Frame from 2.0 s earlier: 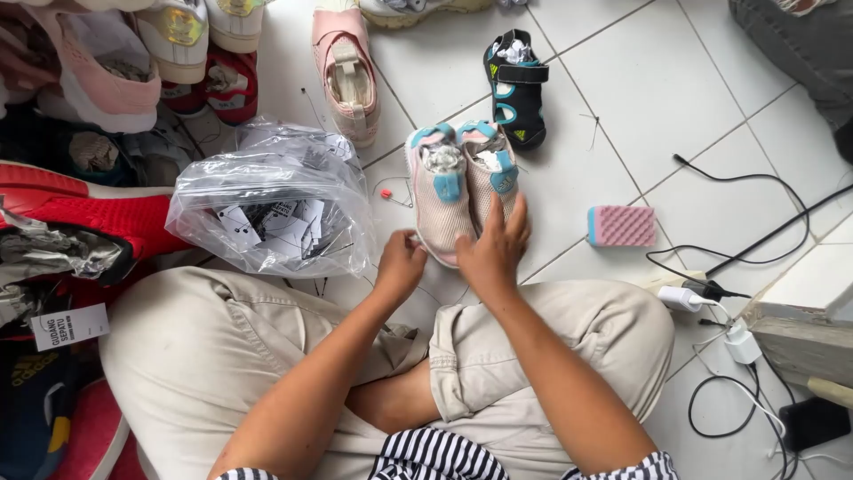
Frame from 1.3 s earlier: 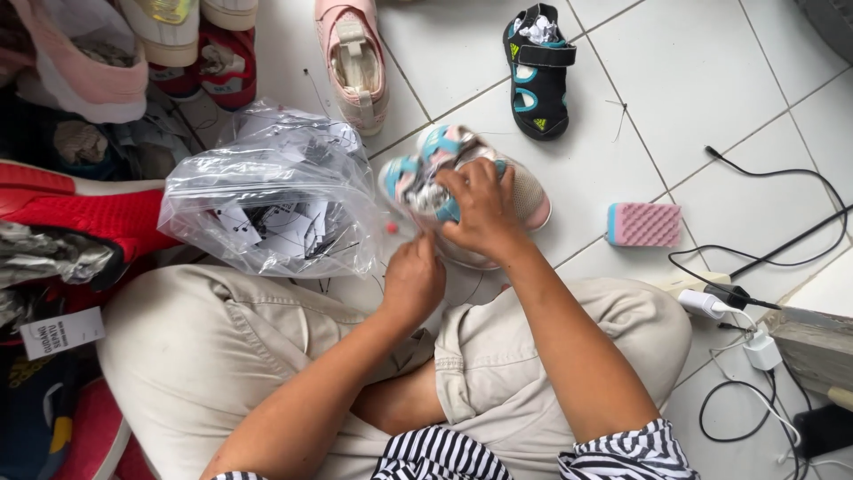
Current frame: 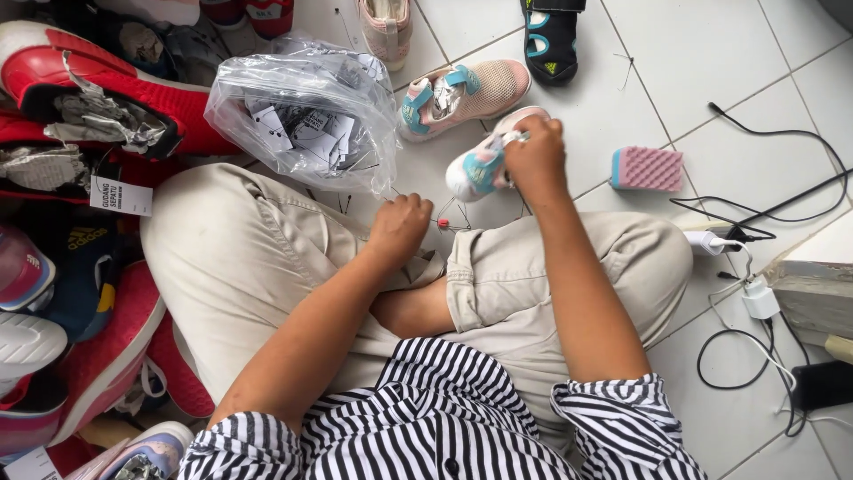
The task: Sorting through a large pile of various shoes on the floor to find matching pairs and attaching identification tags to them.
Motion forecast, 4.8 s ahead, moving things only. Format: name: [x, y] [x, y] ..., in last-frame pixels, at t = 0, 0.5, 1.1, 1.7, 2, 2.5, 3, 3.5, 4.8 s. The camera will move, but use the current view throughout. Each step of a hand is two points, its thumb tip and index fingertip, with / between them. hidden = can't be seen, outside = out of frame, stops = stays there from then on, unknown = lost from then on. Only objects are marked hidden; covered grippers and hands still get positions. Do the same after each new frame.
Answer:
pink mesh child's shoe with blue strap: [493, 156] [519, 145] [504, 146] [488, 151] [489, 150] [463, 137] stops
pink mesh child's shoe with blue strap: [464, 99] [464, 99] [464, 99] [468, 85] [449, 69] [401, 136] [353, 184] stops
clear plastic bag of tags: [305, 117] [294, 117] [284, 110] [294, 115] [294, 115] [294, 115] [301, 125] [328, 101] [340, 115]
left hand: [416, 217]/[420, 213] [378, 212]/[384, 212] [347, 207]/[352, 200] [409, 125]/[425, 93] [424, 122]/[428, 117] [422, 194]/[417, 198] [315, 116]/[315, 106] [314, 148]/[320, 148] [328, 143]/[327, 140]
right hand: [522, 143]/[519, 132] [509, 162]/[534, 124] [500, 161]/[523, 126] [477, 165]/[508, 140] [476, 177]/[484, 140] [495, 176]/[473, 155] [390, 161]/[359, 156] [360, 97]/[347, 72] [359, 98]/[360, 91]

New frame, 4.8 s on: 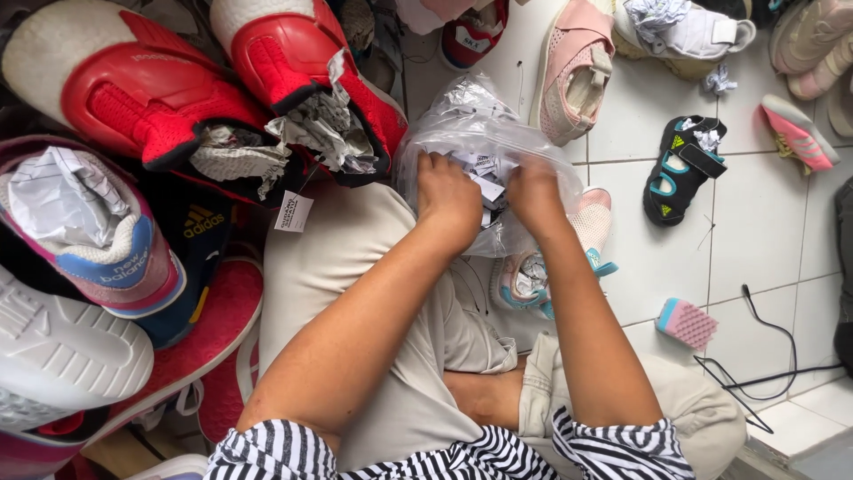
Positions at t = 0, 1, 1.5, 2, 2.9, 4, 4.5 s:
white paper tag: hidden hidden hidden hidden [517, 194] [498, 177] [505, 200]
left hand: [464, 194]/[457, 185] [461, 193]/[458, 192] [460, 196]/[459, 193] [471, 181]/[464, 165] [510, 182]/[490, 175] [482, 155]/[472, 154] [463, 158]/[464, 149]
right hand: [509, 162]/[510, 154] [483, 181]/[500, 170] [482, 192]/[504, 179] [510, 208]/[502, 195] [519, 209]/[514, 226] [496, 198]/[508, 190] [517, 203]/[518, 201]

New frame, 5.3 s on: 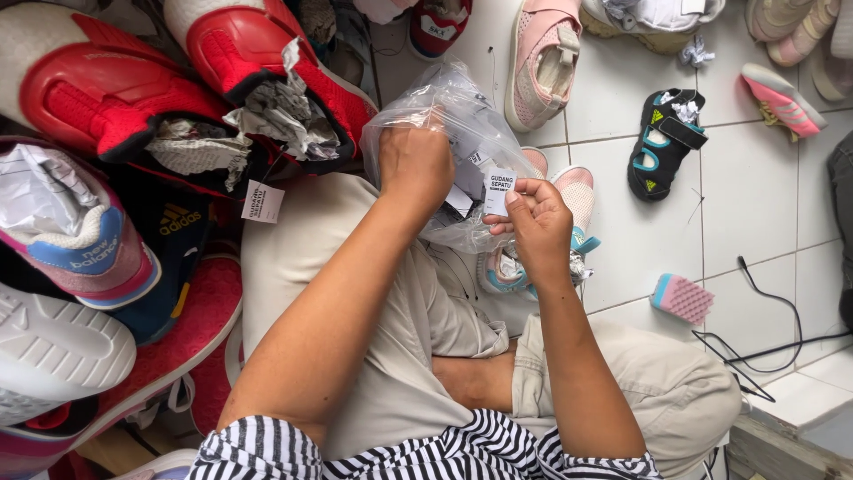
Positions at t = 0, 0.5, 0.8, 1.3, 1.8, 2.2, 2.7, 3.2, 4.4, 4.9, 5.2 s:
clear plastic bag of tags: [449, 157] [459, 148] [459, 148] [459, 148] [459, 148] [456, 150] [449, 137] [448, 142] [463, 160] [460, 159] [456, 152]
white paper tag: [498, 191] [488, 204] [477, 207] [480, 153] [476, 150] hidden hidden hidden hidden hidden hidden
left hand: [435, 138]/[434, 119] [495, 186]/[475, 136] [481, 203]/[467, 201] [474, 139]/[474, 154] [470, 136]/[468, 148] [441, 121]/[431, 137] [444, 92]/[436, 94] [448, 100]/[441, 110] [460, 116]/[449, 126] stops
right hand: [515, 194]/[514, 190] [499, 207]/[497, 200] [494, 207]/[491, 199] [486, 219]/[491, 202] [477, 194]/[483, 179] [488, 166]/[471, 152] [444, 162]/[450, 153] [455, 167]/[464, 153] [562, 168]/[586, 157] [468, 178]/[473, 161] [478, 146]/[477, 149]

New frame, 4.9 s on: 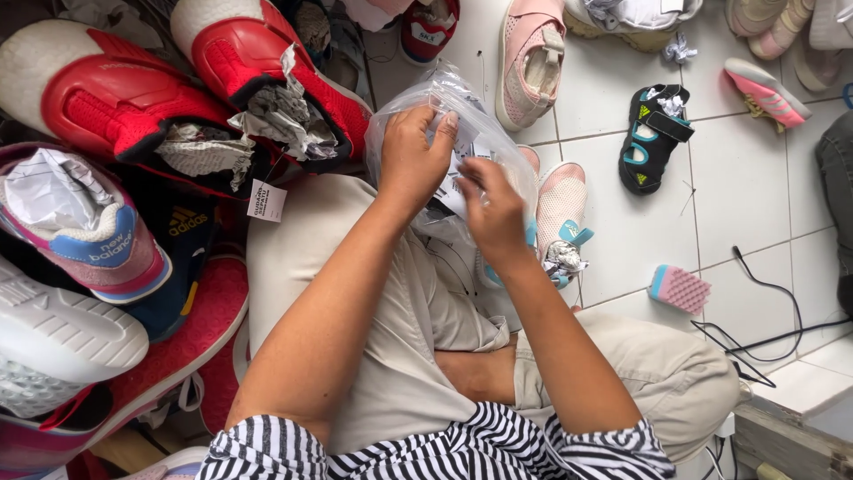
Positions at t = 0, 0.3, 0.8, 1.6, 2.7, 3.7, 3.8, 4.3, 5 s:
thin black tag fastener: hidden hidden hidden hidden hidden hidden hidden [484, 191] [526, 177]
left hand: [452, 115]/[443, 124] [452, 115]/[445, 124] [454, 119]/[450, 124] [453, 123]/[448, 130] [449, 137]/[440, 142] [446, 138]/[453, 148] [453, 135]/[456, 146] [451, 127]/[456, 136] [444, 133]/[446, 139]
right hand: [461, 177]/[465, 160] [471, 148]/[470, 151] [451, 139]/[465, 148] [468, 149]/[478, 155] [454, 193]/[477, 168] [450, 191]/[450, 186] [467, 186]/[465, 186] [500, 190]/[499, 188] [549, 171]/[550, 176]

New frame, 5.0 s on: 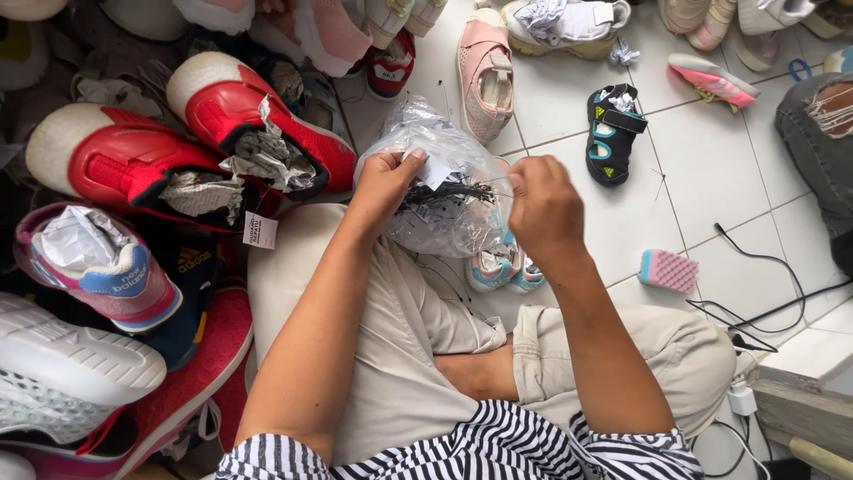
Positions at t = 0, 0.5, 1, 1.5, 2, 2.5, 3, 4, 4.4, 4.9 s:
clear plastic bag of tags: [433, 179] [429, 179] [429, 179] [429, 179] [429, 179] [429, 179] [429, 179] [447, 192] [461, 201] [461, 201]
white paper tag: [433, 169] [439, 190] [446, 213] [453, 238] [447, 231] [448, 232] [422, 205] [394, 176] [437, 218] [410, 187]
thin black tag fastener: [496, 180] [474, 223] [494, 232] [488, 230] [501, 219] hidden hidden [487, 235] [496, 245] [545, 277]
left hand: [420, 154]/[424, 160] [453, 233]/[447, 233] [426, 233]/[421, 231] [455, 223]/[444, 233] [446, 216]/[437, 230] [450, 218]/[442, 228] [419, 191]/[420, 194] [392, 162]/[388, 164] [438, 203]/[435, 207] [400, 175]/[404, 182]
right hand: [514, 171]/[518, 177] [480, 229]/[484, 230] [506, 233]/[506, 239] [494, 232]/[494, 229] [503, 226]/[501, 223] [461, 205]/[465, 207] [448, 225]/[463, 219] [503, 243]/[505, 248] [507, 254]/[500, 255] [558, 294]/[553, 297]

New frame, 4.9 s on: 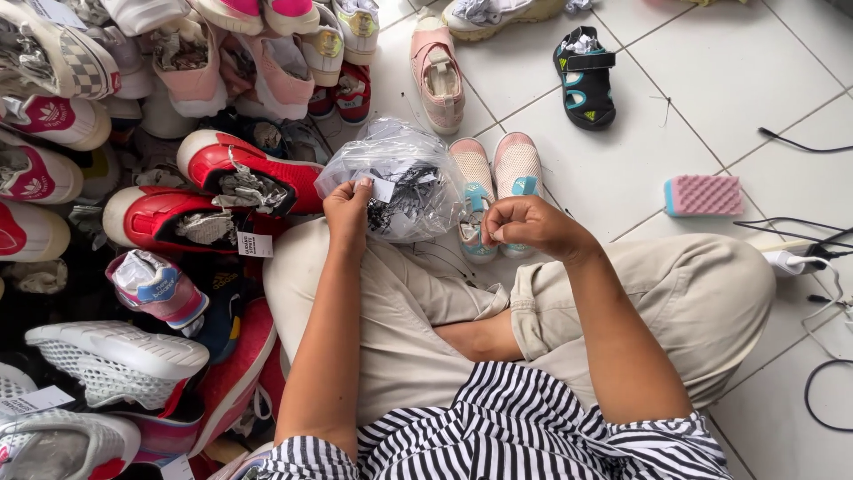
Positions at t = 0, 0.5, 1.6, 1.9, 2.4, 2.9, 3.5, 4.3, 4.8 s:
white paper tag: [378, 188] [390, 192] [448, 211] [471, 251] [476, 247] [460, 241] stops
thin black tag fastener: [477, 224] [447, 239] [464, 252] [482, 246] [485, 217] [470, 232] stops
left hand: [366, 180]/[372, 185] [381, 181]/[387, 188] [437, 201]/[443, 209] [471, 235]/[471, 246] [468, 233]/[473, 238] [456, 235]/[449, 221] [450, 229]/[451, 226] [457, 237]/[459, 239] [457, 239]/[458, 242]
right hand: [495, 236]/[491, 240] [455, 244]/[450, 246] [471, 261]/[465, 258] [490, 252]/[476, 250] [500, 205]/[493, 210] [473, 234]/[469, 231] [480, 226]/[479, 224] [478, 237]/[477, 243] [476, 239]/[476, 246]

